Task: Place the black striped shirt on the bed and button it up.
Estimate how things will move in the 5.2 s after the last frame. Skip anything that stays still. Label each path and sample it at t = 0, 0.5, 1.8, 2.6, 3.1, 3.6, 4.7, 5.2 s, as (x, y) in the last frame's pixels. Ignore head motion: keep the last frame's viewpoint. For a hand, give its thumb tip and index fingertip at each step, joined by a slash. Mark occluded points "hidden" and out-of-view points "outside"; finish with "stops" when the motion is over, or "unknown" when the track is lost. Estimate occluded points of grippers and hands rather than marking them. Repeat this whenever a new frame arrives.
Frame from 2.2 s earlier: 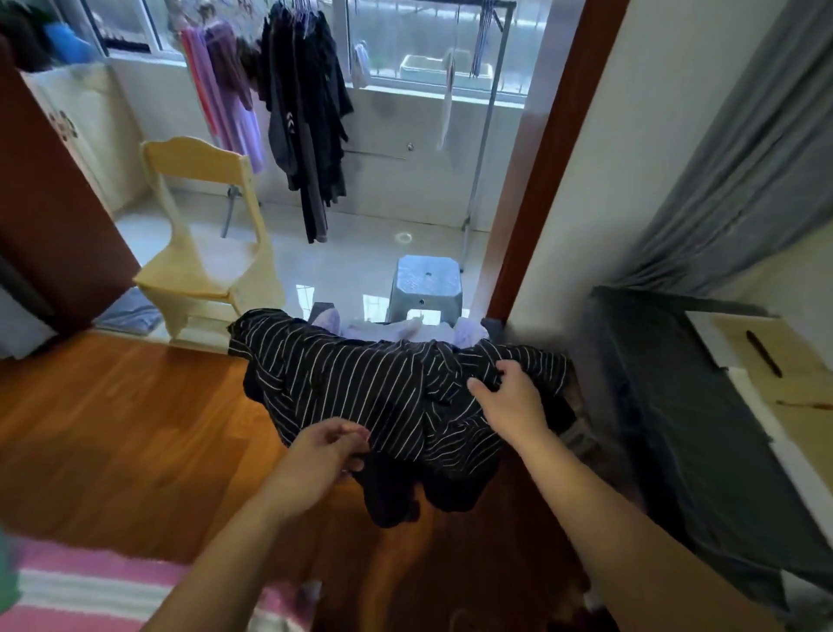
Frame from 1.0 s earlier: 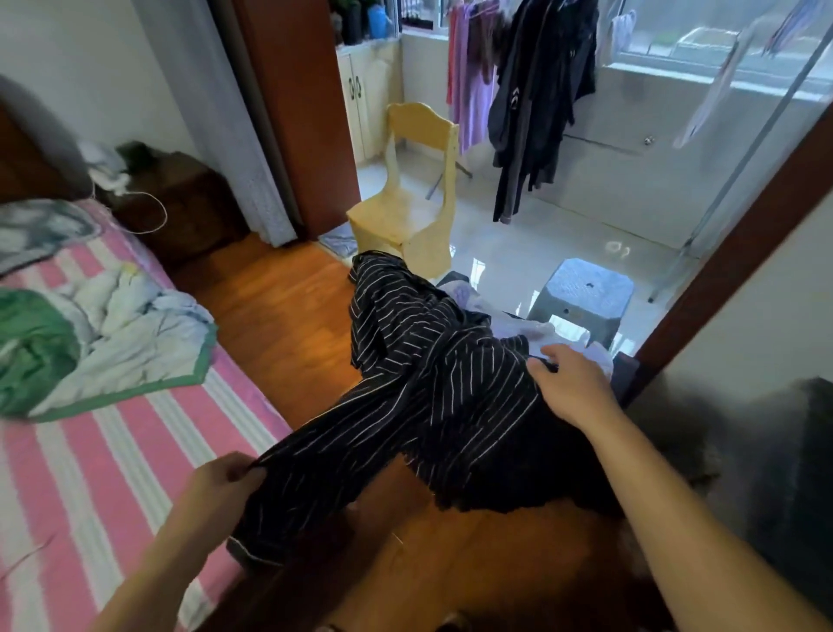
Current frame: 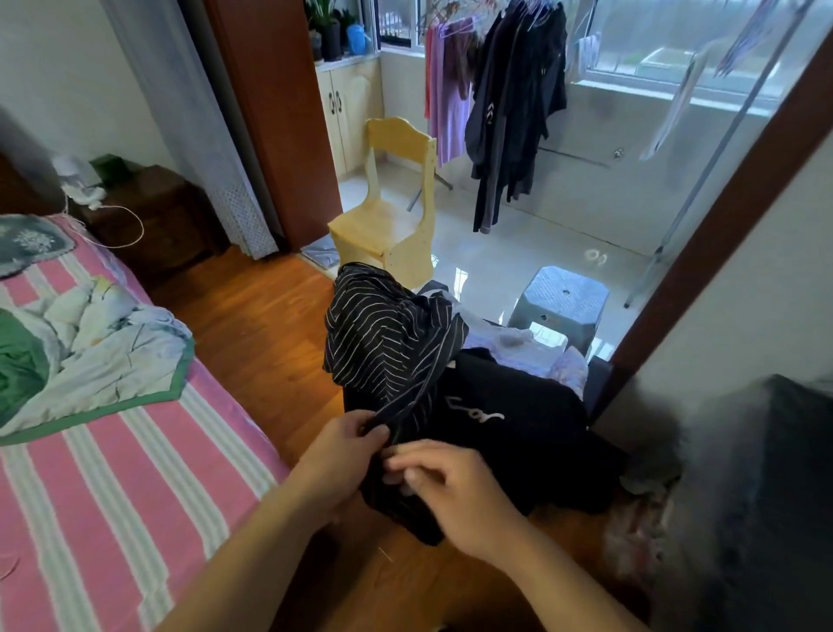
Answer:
black striped shirt: (391, 358) (373, 379) outside outside outside outside outside outside
left hand: (387, 428)/(397, 435) (322, 426)/(337, 407) unknown
right hand: (411, 470)/(384, 468) (480, 341)/(452, 310) outside unknown

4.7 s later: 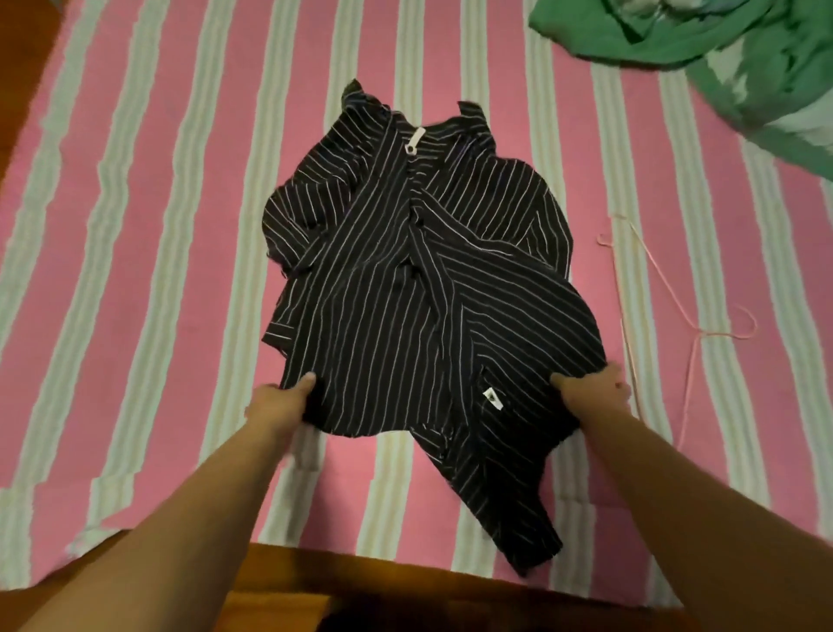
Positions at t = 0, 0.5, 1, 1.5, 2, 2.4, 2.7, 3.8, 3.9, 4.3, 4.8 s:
black striped shirt: (423, 300) (385, 327) (416, 324) (416, 324) (415, 326) (419, 329) (412, 361) (383, 372) (382, 372) (381, 374) (373, 366)
pink wire hanger: (670, 332) (670, 332) (670, 332) (670, 332) (667, 326) (652, 350) (579, 335) (467, 286) (476, 284) (452, 292) (376, 273)
left hand: (314, 371)/(299, 392) (131, 371)/(112, 376) (295, 547)/(317, 506) outside (326, 445)/(301, 426) (308, 458)/(306, 466) (254, 484)/(232, 521) (311, 319)/(285, 308) (317, 295)/(277, 286) (299, 222)/(298, 223) (291, 236)/(293, 240)
right hand: (553, 375)/(611, 369) (570, 414)/(575, 402) (478, 594)/(481, 551) outside (648, 438)/(699, 429) (632, 436)/(631, 441) (559, 437)/(545, 440) (487, 372)/(468, 380) (502, 359)/(486, 371) (518, 330)/(513, 349) (452, 268)/(456, 287)

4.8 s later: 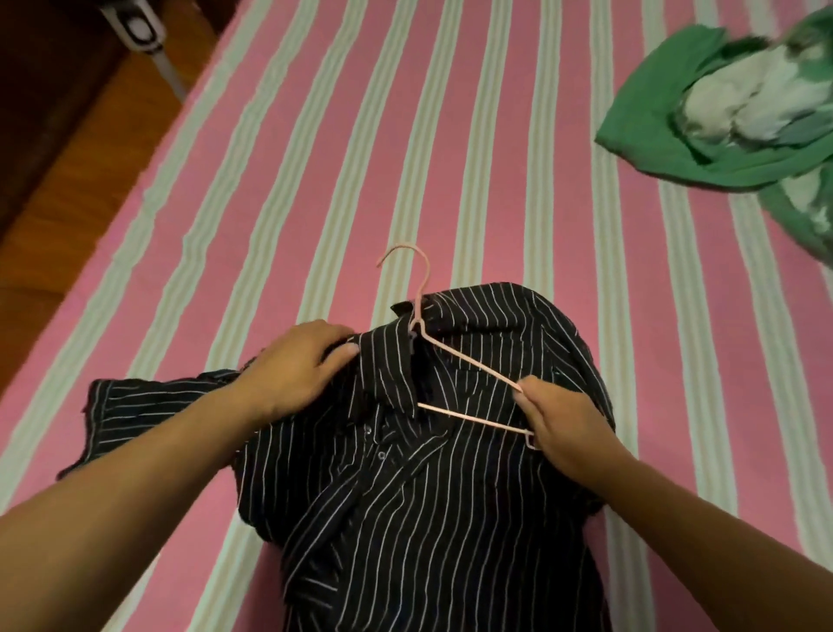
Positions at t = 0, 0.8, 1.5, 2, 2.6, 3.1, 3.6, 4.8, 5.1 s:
black striped shirt: (416, 476) (428, 537) (410, 432) (448, 439) (431, 462) (393, 528) (400, 521) (377, 623) (398, 571)
pink wire hanger: (427, 367) (426, 511) (422, 217) (418, 272) stops
left hand: (358, 341)/(357, 340) (328, 498)/(357, 477) (289, 201)/(303, 188) (366, 458)/(350, 420) outside outside outside outside outside
right hand: (516, 391)/(519, 411) (458, 337)/(461, 349) (564, 291)/(539, 275) (527, 469)/(535, 437) outside outside outside outside outside

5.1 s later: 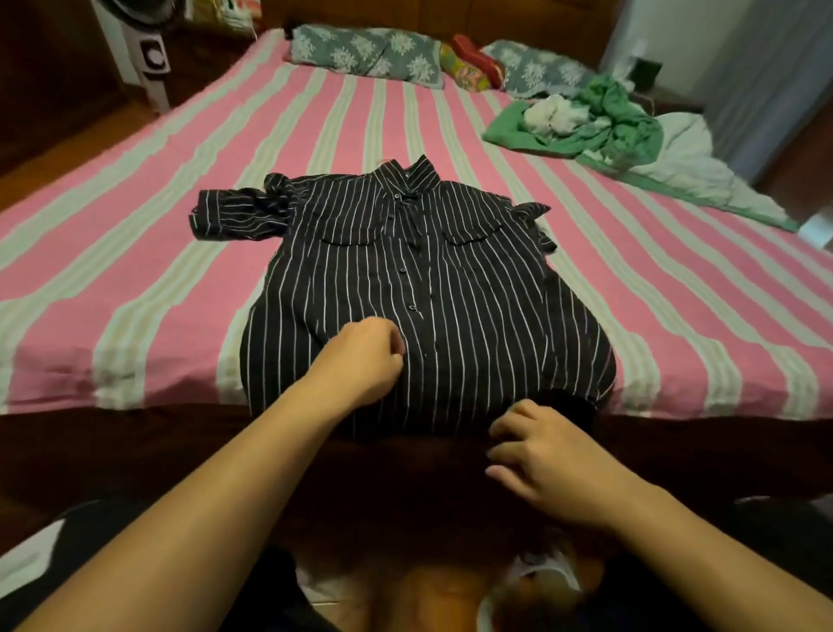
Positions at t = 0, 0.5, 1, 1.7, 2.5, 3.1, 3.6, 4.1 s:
black striped shirt: (416, 293) (427, 290) stops
left hand: (396, 352)/(404, 353) (407, 350)/(407, 346) (437, 344)/(434, 332) (432, 338)/(437, 341) (421, 338)/(429, 340) (424, 340)/(432, 341) stops
right hand: (484, 460)/(486, 452) (414, 370)/(438, 351) (476, 333)/(468, 326) (478, 337)/(457, 327) (433, 350)/(434, 344) (474, 324)/(458, 322) (477, 324)/(475, 338) (435, 346)/(444, 352)

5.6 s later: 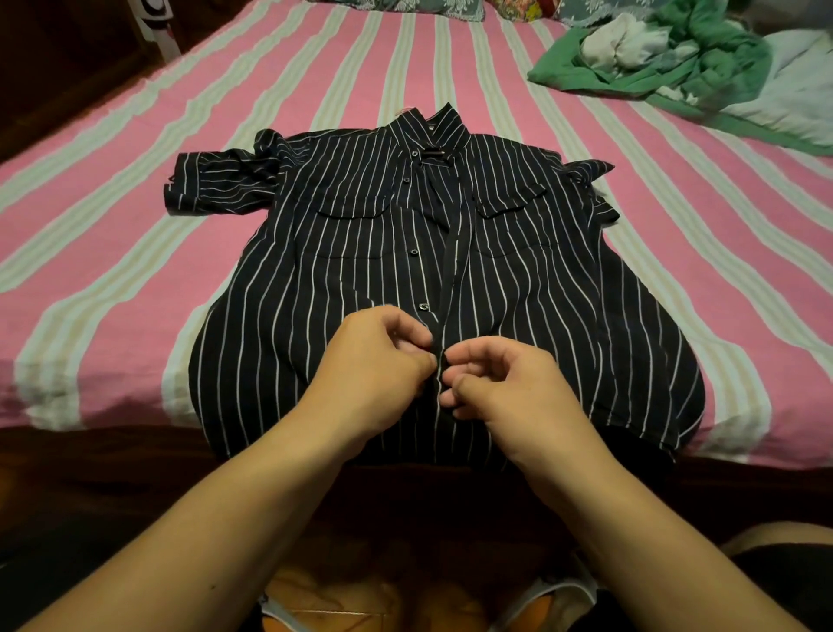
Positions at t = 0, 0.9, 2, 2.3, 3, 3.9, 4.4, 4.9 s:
black striped shirt: (440, 284) (439, 281) (440, 290) (444, 302) (443, 361) (441, 303) stops
left hand: (428, 359)/(431, 339) (435, 355)/(443, 338) (377, 400)/(365, 354) (241, 343)/(176, 346) (197, 476)/(187, 465) (429, 330)/(414, 334) (434, 322)/(430, 332) (425, 320)/(426, 327)
right hand: (453, 376)/(443, 357) (446, 361)/(446, 370) (621, 349)/(628, 349) (665, 376)/(677, 408) (761, 508)/(739, 513) (452, 309)/(473, 321) (464, 356)/(471, 298) (465, 330)/(460, 313)

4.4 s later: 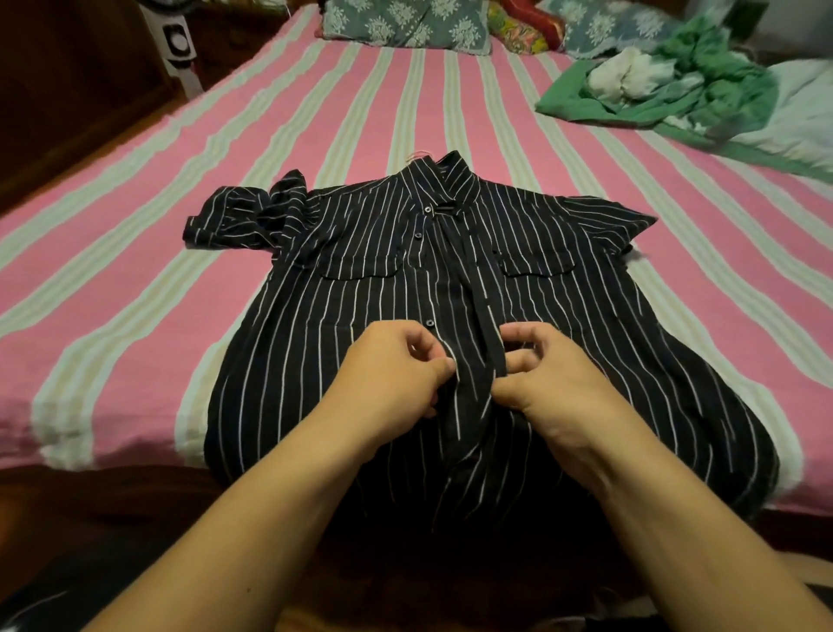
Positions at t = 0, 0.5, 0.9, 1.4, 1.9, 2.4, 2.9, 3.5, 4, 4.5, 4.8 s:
left hand: (449, 362)/(445, 373) (440, 360)/(441, 368) (444, 370)/(451, 372) (444, 363)/(445, 369) (454, 367)/(458, 375) (451, 367)/(455, 372) (444, 365)/(452, 370) (450, 366)/(442, 360) (451, 366)/(446, 369) (384, 404)/(405, 397) (415, 334)/(440, 334)
right hand: (480, 398)/(486, 337) (480, 370)/(475, 353) (445, 392)/(454, 367) (468, 374)/(465, 363) (469, 376)/(458, 365) (464, 381)/(461, 365) (462, 387)/(454, 372) (456, 377)/(455, 365) (463, 376)/(459, 379) (538, 363)/(527, 350) (537, 366)/(532, 374)

